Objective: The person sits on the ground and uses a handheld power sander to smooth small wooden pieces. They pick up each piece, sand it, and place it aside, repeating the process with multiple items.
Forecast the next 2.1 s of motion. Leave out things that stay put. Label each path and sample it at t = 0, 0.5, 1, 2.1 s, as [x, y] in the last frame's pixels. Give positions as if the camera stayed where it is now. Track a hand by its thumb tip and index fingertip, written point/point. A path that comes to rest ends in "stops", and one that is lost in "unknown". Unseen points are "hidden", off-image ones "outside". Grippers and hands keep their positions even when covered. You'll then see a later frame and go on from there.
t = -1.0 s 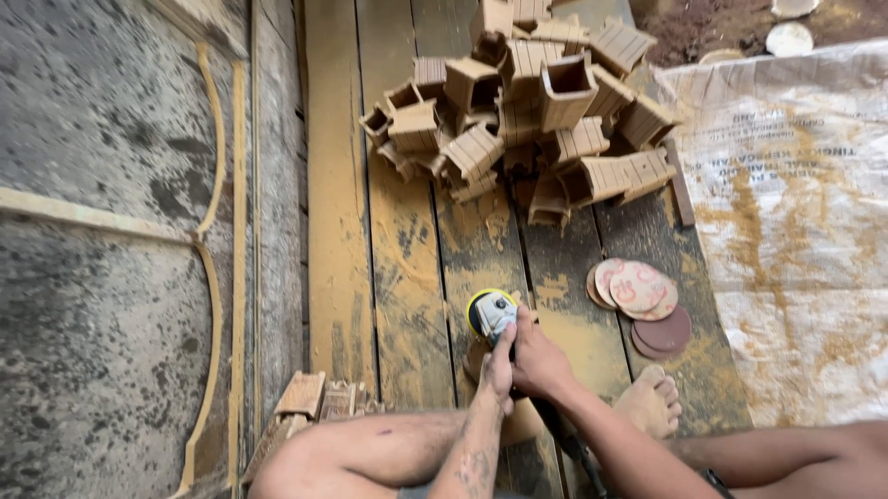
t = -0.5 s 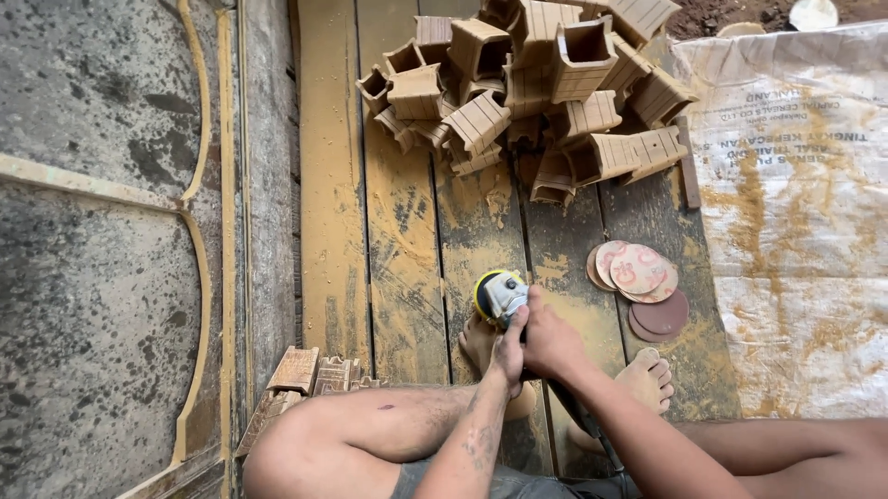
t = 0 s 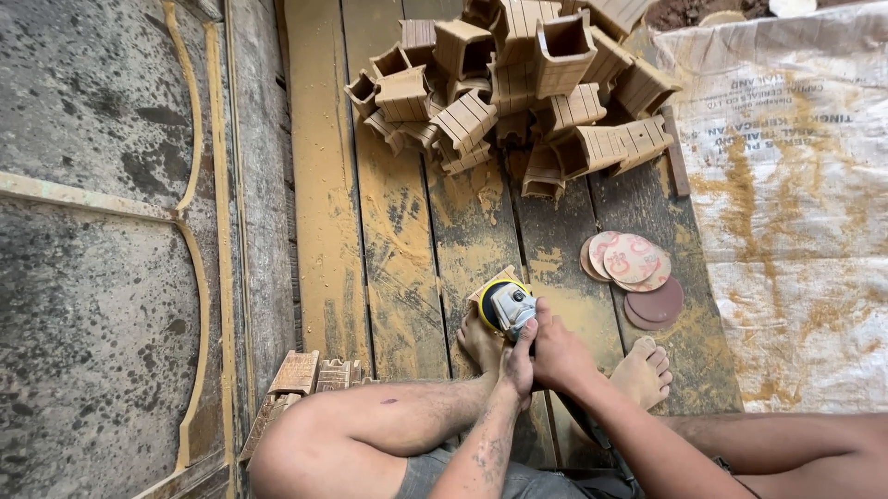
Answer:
power sander with yellow disc: [512, 313] [511, 312] [501, 299] [569, 275]
small grooved wooden piece: [495, 287] [495, 287] hidden [503, 307]
left hand: [539, 308]/[532, 328] [535, 316]/[535, 321] [519, 305]/[523, 296] [502, 311]/[501, 284]
right hand: [524, 347]/[542, 306] [515, 349]/[539, 305] [506, 328]/[527, 283] [555, 310]/[593, 270]

